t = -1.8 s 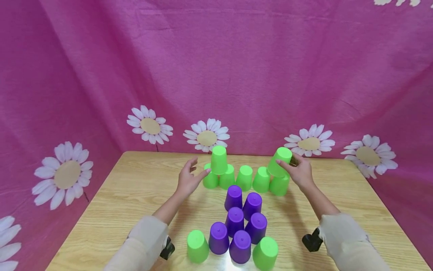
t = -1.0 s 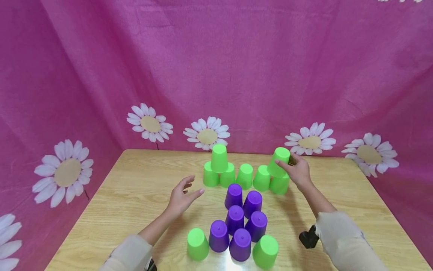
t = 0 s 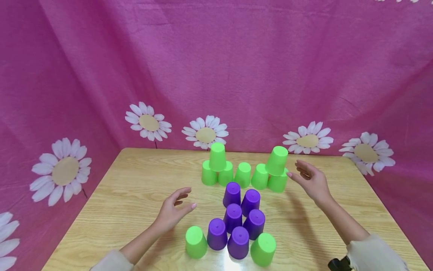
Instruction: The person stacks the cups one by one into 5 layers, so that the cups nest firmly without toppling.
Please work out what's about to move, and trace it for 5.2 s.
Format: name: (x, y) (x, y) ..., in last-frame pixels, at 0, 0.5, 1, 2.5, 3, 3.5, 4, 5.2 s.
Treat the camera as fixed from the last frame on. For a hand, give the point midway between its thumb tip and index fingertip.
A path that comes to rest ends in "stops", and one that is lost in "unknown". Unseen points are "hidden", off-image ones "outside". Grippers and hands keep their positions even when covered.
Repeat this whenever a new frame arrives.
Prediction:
green plastic cup: (196, 242) (196, 242) (196, 242) (196, 242) (196, 242) (196, 240) (196, 234) (195, 223)
green plastic cup: (263, 249) (263, 249) (263, 249) (263, 249) (263, 249) (263, 248) (268, 245) (285, 219)
left hand: (197, 194) (198, 198) (199, 203) (206, 229) (204, 233) (204, 233) (203, 226) (202, 214)
right hand: (293, 165) (288, 175) (286, 187) (270, 232) (267, 237) (266, 238) (270, 236) (289, 210)

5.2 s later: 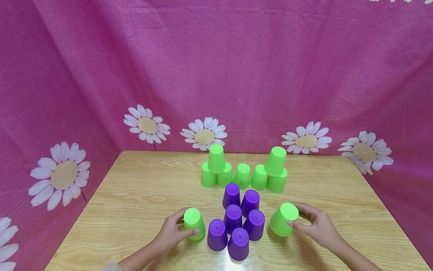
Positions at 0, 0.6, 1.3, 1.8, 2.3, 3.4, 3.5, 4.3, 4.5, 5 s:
green plastic cup: (194, 224) (195, 219) (197, 218) (196, 211) (196, 207) (207, 196) (210, 194) (225, 174) (228, 170) (235, 162)
green plastic cup: (284, 219) (285, 213) (282, 209) (279, 199) (279, 193) (266, 178) (264, 176) (258, 167) (258, 165) (257, 164)
left hand: (201, 216) (202, 212) (203, 212) (203, 203) (199, 200) (211, 188) (214, 186) (228, 168) (231, 164) (239, 157)
right hand: (288, 210) (289, 205) (286, 200) (284, 192) (283, 185) (269, 171) (267, 169) (261, 160) (261, 159) (259, 157)

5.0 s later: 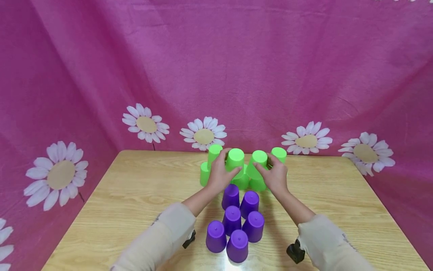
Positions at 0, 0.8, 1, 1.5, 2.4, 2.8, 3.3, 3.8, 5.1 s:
left hand: (238, 157) (242, 155) (241, 153) (240, 151) (239, 150) (240, 150) (239, 153) (234, 163) (233, 186)
right hand: (259, 158) (260, 155) (260, 154) (259, 154) (258, 152) (259, 151) (261, 153) (260, 170) (254, 194)

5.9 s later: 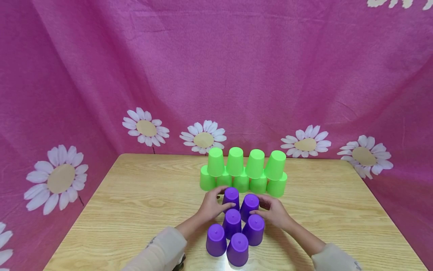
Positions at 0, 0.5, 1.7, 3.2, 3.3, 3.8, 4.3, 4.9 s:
purple plastic cup: (231, 199) (231, 200) (225, 190) (226, 160) (228, 159) (227, 150) (222, 144) (224, 141)
purple plastic cup: (250, 206) (250, 206) (254, 193) (254, 161) (255, 159) (254, 151) (252, 145) (249, 141)
left hand: (235, 192) (235, 194) (229, 183) (229, 154) (231, 152) (229, 143) (226, 138) (227, 135)
right hand: (252, 201) (252, 201) (257, 187) (258, 156) (259, 154) (258, 146) (255, 140) (252, 136)

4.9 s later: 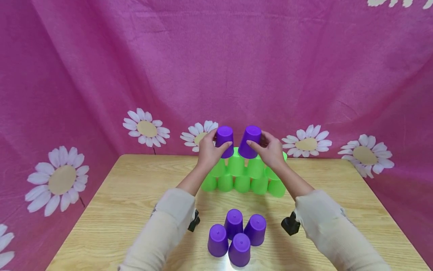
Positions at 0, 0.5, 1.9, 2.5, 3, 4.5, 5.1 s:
left hand: (228, 135) (230, 134) (219, 139) (207, 150) (203, 161) (212, 196) (217, 213)
right hand: (253, 136) (254, 136) (264, 138) (271, 153) (270, 169) (264, 204) (258, 218)

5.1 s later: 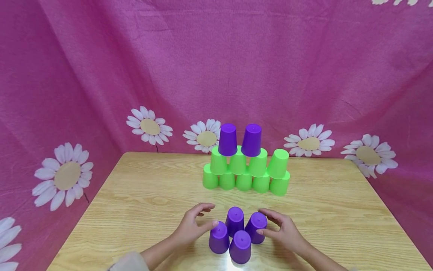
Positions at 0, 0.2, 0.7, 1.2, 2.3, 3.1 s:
purple plastic cup: (256, 227) (256, 227) (256, 228) (257, 227) (269, 208) (275, 192)
left hand: (219, 210) (221, 215) (224, 224) (224, 226) (225, 231) (224, 230)
right hand: (259, 216) (258, 218) (258, 222) (258, 222) (272, 204) (277, 188)

